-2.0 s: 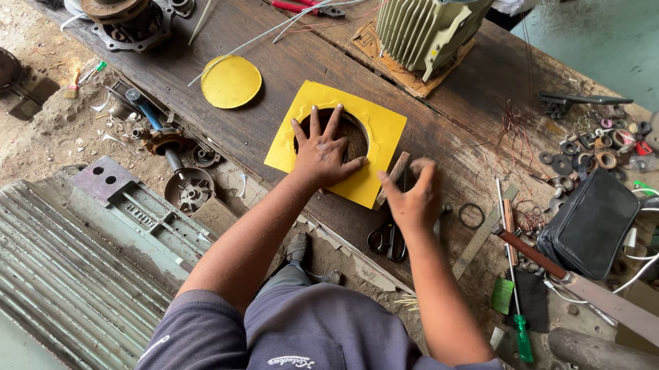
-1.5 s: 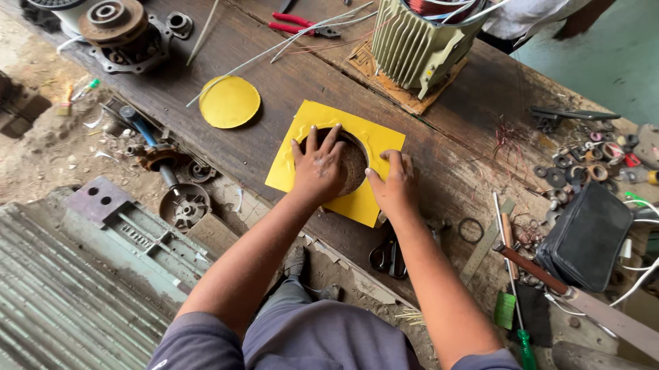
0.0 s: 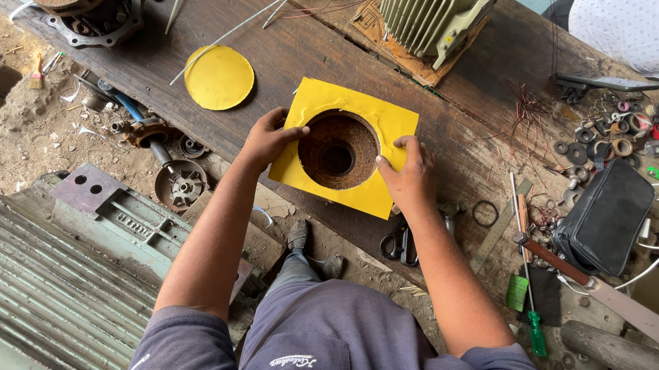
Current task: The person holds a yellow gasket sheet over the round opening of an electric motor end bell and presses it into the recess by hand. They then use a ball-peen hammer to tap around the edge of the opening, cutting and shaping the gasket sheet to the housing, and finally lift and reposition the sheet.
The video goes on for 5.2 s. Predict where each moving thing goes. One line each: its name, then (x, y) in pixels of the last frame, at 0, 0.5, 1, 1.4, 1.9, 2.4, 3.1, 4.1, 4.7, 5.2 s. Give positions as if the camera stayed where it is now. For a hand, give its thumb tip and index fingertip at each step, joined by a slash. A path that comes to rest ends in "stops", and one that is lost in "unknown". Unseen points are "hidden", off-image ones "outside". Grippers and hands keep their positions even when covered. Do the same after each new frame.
yellow gasket sheet with round hole: (343, 148) (344, 151) (346, 154) (345, 154) (342, 157) (336, 157) (333, 152) (338, 165) (341, 176) (343, 173)
rusty motor end bell housing: (339, 151) (340, 153) (340, 155) (340, 155) (336, 159) (335, 164) (334, 162) (338, 169) stops
left hand: (313, 125)/(303, 109) (313, 130)/(299, 110) (313, 133)/(296, 113) (311, 134)/(295, 112) (306, 138)/(293, 120) (295, 166)/(275, 157) (298, 162)/(296, 140) (350, 171)/(372, 135) (371, 150)/(373, 147) (364, 153)/(370, 141)
right hand: (380, 159)/(399, 145) (382, 165)/(399, 155) (383, 170)/(399, 159) (383, 172)/(400, 160) (380, 171)/(398, 156) (374, 150)/(383, 127) (367, 142)/(371, 133) (382, 167)/(381, 152) (396, 176)/(392, 152) (393, 171)/(394, 150)

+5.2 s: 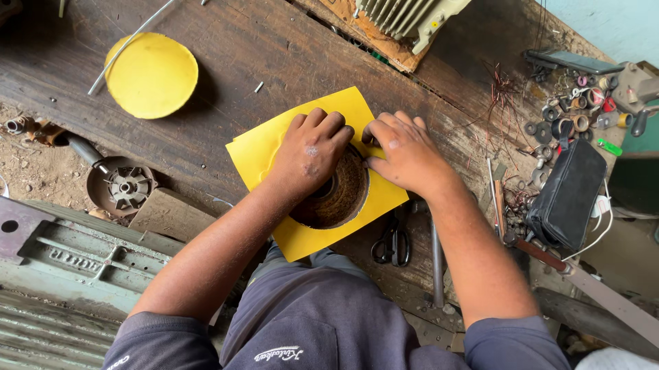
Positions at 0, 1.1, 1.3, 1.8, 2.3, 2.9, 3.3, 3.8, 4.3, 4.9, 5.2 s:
yellow gasket sheet with round hole: (320, 173) (325, 166) (325, 166) (324, 170) (321, 180) (321, 187) (322, 183) (318, 177) (318, 171) (319, 168) (326, 168)
left hand: (341, 150)/(347, 137) (303, 147)/(310, 128) (308, 144)/(309, 131) (290, 153)/(256, 110) (287, 172)/(258, 135) (289, 177)/(257, 135) (286, 177)/(257, 127) (348, 167)/(349, 152) (349, 152)/(353, 145) (350, 171)/(358, 142) (354, 180)/(365, 140)
right hand: (371, 164)/(371, 142) (373, 159)/(376, 138) (372, 158)/(375, 136) (372, 163)/(372, 142) (373, 175)/(374, 162) (375, 183)/(371, 172) (378, 181)/(374, 172) (379, 170)/(372, 159) (372, 179)/(380, 174) (369, 187)/(374, 173) (360, 208)/(367, 199)

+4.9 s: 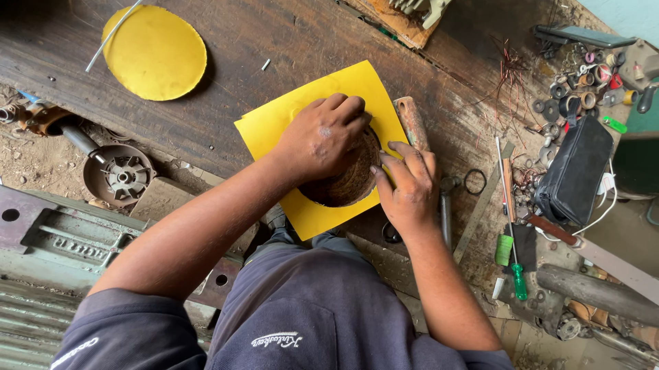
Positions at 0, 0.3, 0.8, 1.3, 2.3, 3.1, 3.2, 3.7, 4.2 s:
left hand: (358, 152)/(367, 122) (362, 162)/(373, 120) (363, 166)/(375, 121) (333, 115)/(333, 106) (347, 119)/(348, 114) (345, 110)/(349, 109) (347, 111)/(349, 109) (352, 152)/(368, 123) (360, 174)/(381, 137)
right hand: (377, 169)/(382, 154) (368, 190)/(375, 181) (364, 196)/(375, 182) (359, 196)/(369, 182) (353, 196)/(364, 186) (353, 197)/(362, 188) (353, 197)/(362, 189) (352, 198)/(362, 187) (430, 215)/(447, 202)

